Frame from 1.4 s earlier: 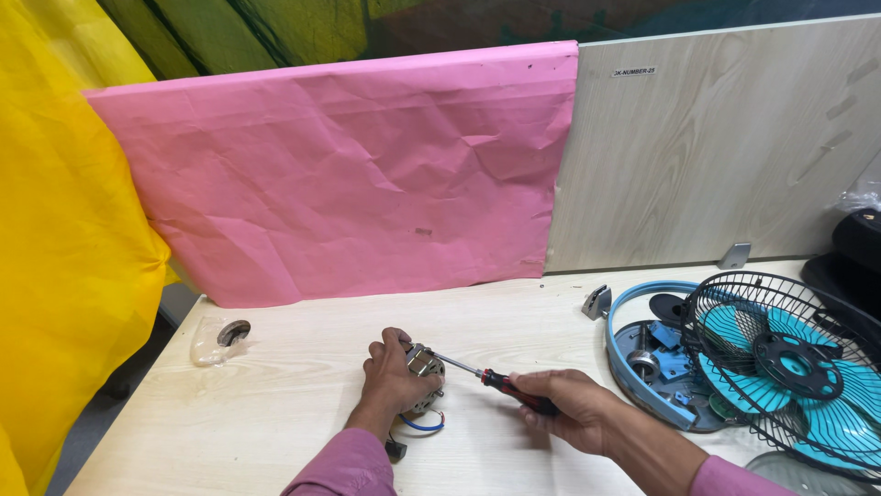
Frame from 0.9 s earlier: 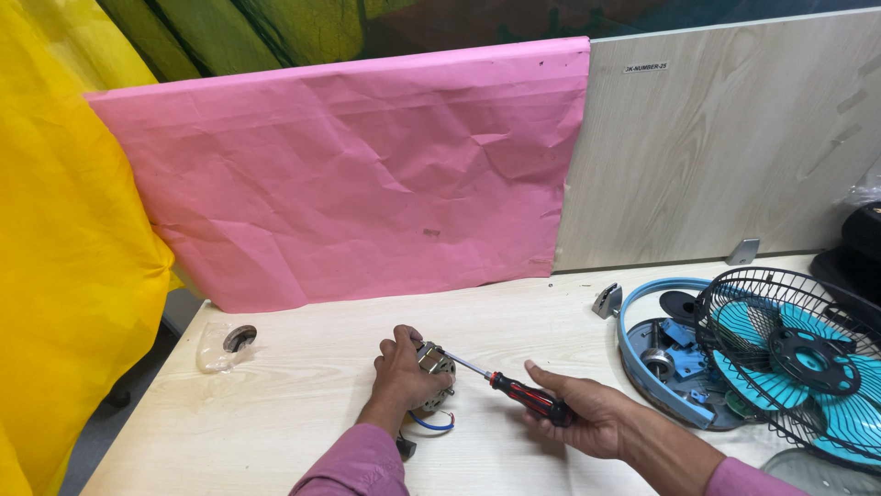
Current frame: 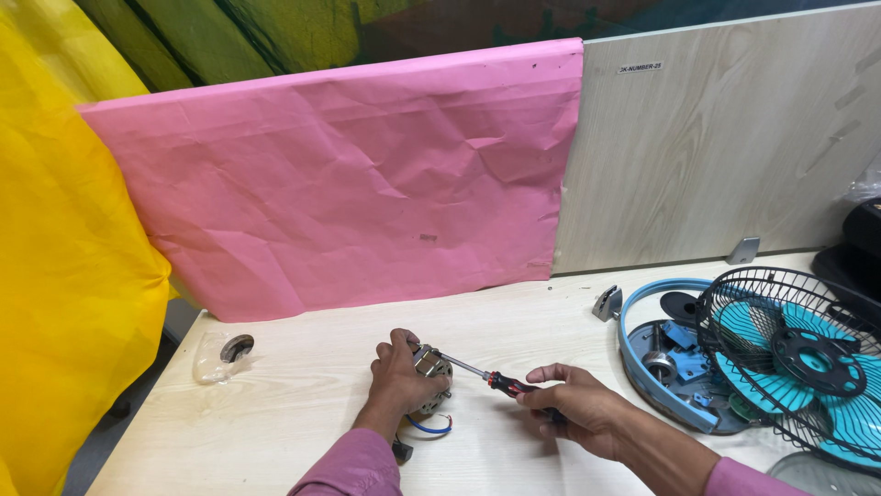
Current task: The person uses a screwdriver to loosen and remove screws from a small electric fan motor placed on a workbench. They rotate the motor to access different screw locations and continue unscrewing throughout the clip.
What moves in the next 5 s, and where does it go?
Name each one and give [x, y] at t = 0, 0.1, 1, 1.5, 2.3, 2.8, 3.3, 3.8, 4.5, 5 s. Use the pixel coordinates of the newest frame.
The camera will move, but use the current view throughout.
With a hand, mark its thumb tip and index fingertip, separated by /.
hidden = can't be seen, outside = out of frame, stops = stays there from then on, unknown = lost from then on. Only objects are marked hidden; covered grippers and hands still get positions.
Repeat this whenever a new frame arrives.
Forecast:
red and black handled screwdriver: [497, 380] [496, 382] [480, 324] [450, 319] [656, 308] [558, 287] [529, 290] [534, 311] [642, 291] [561, 335]
small metal fan motor with wires: [429, 375] [429, 375] [431, 376] [430, 369] [547, 340] [543, 324] [513, 309] [515, 331] [490, 352] [471, 343]
left hand: [451, 387]/[416, 343] [450, 386]/[416, 342] [454, 385]/[419, 346] [460, 385]/[417, 343] [572, 356]/[535, 315] [562, 335]/[524, 298] [531, 320]/[497, 285] [527, 348]/[503, 304] [516, 361]/[478, 325] [490, 336]/[447, 319]
right hand: [521, 390]/[527, 393] [518, 379]/[520, 405] [456, 348]/[470, 364] [439, 348]/[444, 358] [639, 331]/[654, 346] [569, 309]/[573, 303] [543, 306]/[545, 293] [555, 330]/[555, 323] [655, 326]/[655, 323] [544, 356]/[547, 365]

